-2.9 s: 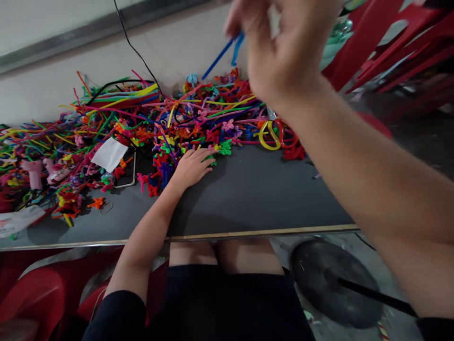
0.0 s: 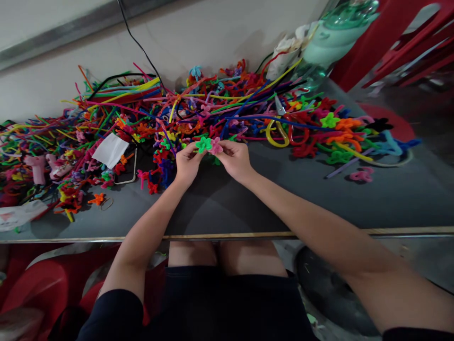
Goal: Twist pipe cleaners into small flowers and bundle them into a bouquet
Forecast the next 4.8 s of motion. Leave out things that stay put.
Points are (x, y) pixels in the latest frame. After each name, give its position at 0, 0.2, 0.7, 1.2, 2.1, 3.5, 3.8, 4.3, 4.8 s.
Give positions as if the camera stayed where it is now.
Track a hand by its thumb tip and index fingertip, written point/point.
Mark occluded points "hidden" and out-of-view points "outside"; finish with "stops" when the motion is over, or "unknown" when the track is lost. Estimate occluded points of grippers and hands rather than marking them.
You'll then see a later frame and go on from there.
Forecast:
pink pipe cleaner flower: (216, 146) (215, 145) (213, 147) (204, 144) (208, 148) (208, 152) (207, 150) (211, 144) (209, 151)
green pipe cleaner flower: (204, 144) (203, 141) (203, 173) stops
left hand: (209, 147)/(207, 147) (205, 147)/(207, 150) (212, 153)/(211, 144) (204, 144)/(206, 141) (208, 147)/(209, 151) (210, 148)/(209, 156) (209, 147)/(210, 152) (210, 151)/(211, 146) (208, 151)/(208, 159)
right hand: (208, 149)/(207, 150) (211, 146)/(211, 148) (210, 150)/(207, 152) (210, 152)/(207, 149) (210, 150)/(211, 154) (213, 153)/(213, 156) (213, 152)/(210, 154) (217, 148)/(214, 149) (211, 157)/(213, 136)

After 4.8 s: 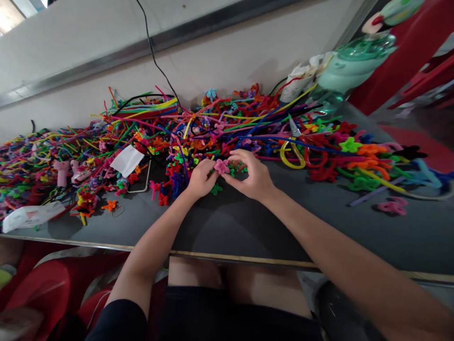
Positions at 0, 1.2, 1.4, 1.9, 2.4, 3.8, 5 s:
pink pipe cleaner flower: (221, 167) (221, 165) (220, 169) (222, 163) (223, 165) (207, 149) (204, 155)
left hand: (221, 167)/(221, 174) (221, 167)/(223, 171) (219, 167)/(223, 168) (223, 166)/(222, 157) (223, 164)/(225, 164) (202, 155)/(207, 148) (206, 157)/(209, 154)
right hand: (224, 173)/(227, 153) (223, 172)/(223, 169) (222, 172)/(222, 169) (226, 169)/(224, 166) (226, 167)/(225, 170) (229, 170)/(219, 162) (224, 183)/(205, 187)

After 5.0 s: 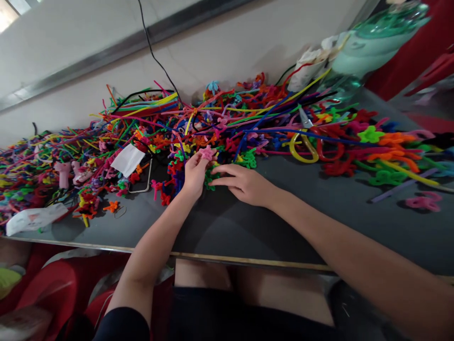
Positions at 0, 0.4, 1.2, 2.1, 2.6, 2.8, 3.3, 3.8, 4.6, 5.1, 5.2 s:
pink pipe cleaner flower: (207, 152) (192, 148) (202, 146) (221, 161) (224, 157) (223, 158) (191, 141) hidden hidden hidden hidden
green pipe cleaner flower: (209, 182) (209, 182) (209, 182) (209, 182) (209, 182) (209, 182) (209, 182) (218, 175) (231, 165) (233, 166) (234, 168)
green pipe cleaner flower: (247, 159) (247, 159) (237, 167) (246, 159) (254, 156) (252, 158) (266, 141) (243, 148) (248, 164) stops
left hand: (209, 155)/(212, 152) (192, 145)/(199, 155) (203, 149)/(207, 151) (227, 164)/(230, 165) (226, 163)/(227, 161) (226, 165)/(228, 161) (195, 150)/(192, 144) (221, 171)/(225, 173) (226, 165)/(222, 174) (233, 171)/(226, 168) (235, 175)/(223, 165)
right hand: (229, 182)/(208, 186) (224, 179)/(208, 179) (238, 159)/(229, 161) (230, 161)/(230, 159) (232, 162)/(229, 157) (231, 163)/(227, 160) (252, 145)/(250, 142) (240, 153)/(241, 153) (233, 168)/(235, 165) (230, 174)/(232, 172) (230, 175)/(229, 171)

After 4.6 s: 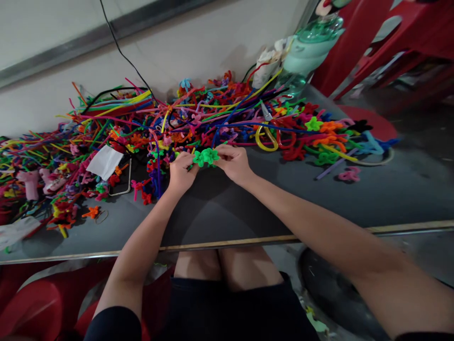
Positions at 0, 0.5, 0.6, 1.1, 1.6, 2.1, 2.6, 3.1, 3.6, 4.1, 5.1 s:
green pipe cleaner flower: (199, 158) (201, 159) (201, 160) (209, 159) (217, 136) (217, 134) (209, 143) (207, 147) (212, 146) (207, 149) (211, 153)
green pipe cleaner flower: (210, 156) (211, 157) (210, 158) (215, 160) (224, 137) (225, 133) (218, 141) (212, 145) (220, 143) (212, 152) (214, 148)
yellow pipe cleaner flower: hidden hidden hidden hidden (188, 156) (188, 156) (190, 154) (192, 149) (185, 142) (205, 161) (198, 152)
left hand: (201, 159)/(199, 169) (208, 165)/(202, 162) (210, 168)/(199, 159) (211, 170)/(194, 159) (179, 151)/(180, 146) (184, 157)/(191, 153) (185, 158)/(188, 155) (186, 153)/(188, 148) (177, 144)/(184, 150) (205, 158)/(201, 156) (203, 160)/(203, 161)
right hand: (207, 161)/(209, 159) (205, 167)/(207, 165) (205, 169)/(205, 165) (210, 170)/(208, 169) (213, 144)/(213, 143) (219, 139)/(218, 144) (211, 147)/(211, 151) (209, 154)/(210, 149) (211, 153)/(215, 151) (207, 160)/(206, 160) (207, 158)/(206, 157)

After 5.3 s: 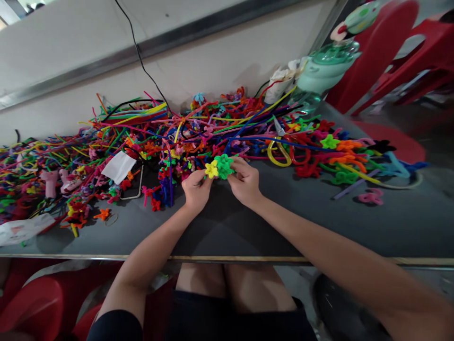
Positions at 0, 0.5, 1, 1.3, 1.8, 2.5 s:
green pipe cleaner flower: (223, 168) (217, 174) (217, 174) (219, 171) (230, 159) (216, 173)
yellow pipe cleaner flower: (211, 170) (208, 167) (211, 167) (218, 162) (225, 158) (208, 174)
left hand: (213, 172)/(215, 177) (213, 171)/(214, 174) (215, 171)/(216, 171) (213, 171)/(220, 172) (210, 166)/(215, 161) (218, 178)/(214, 180)
right hand: (219, 170)/(218, 172) (221, 173)/(220, 177) (220, 170)/(221, 173) (222, 167)/(223, 172) (225, 163)/(224, 166) (215, 178)/(217, 179)

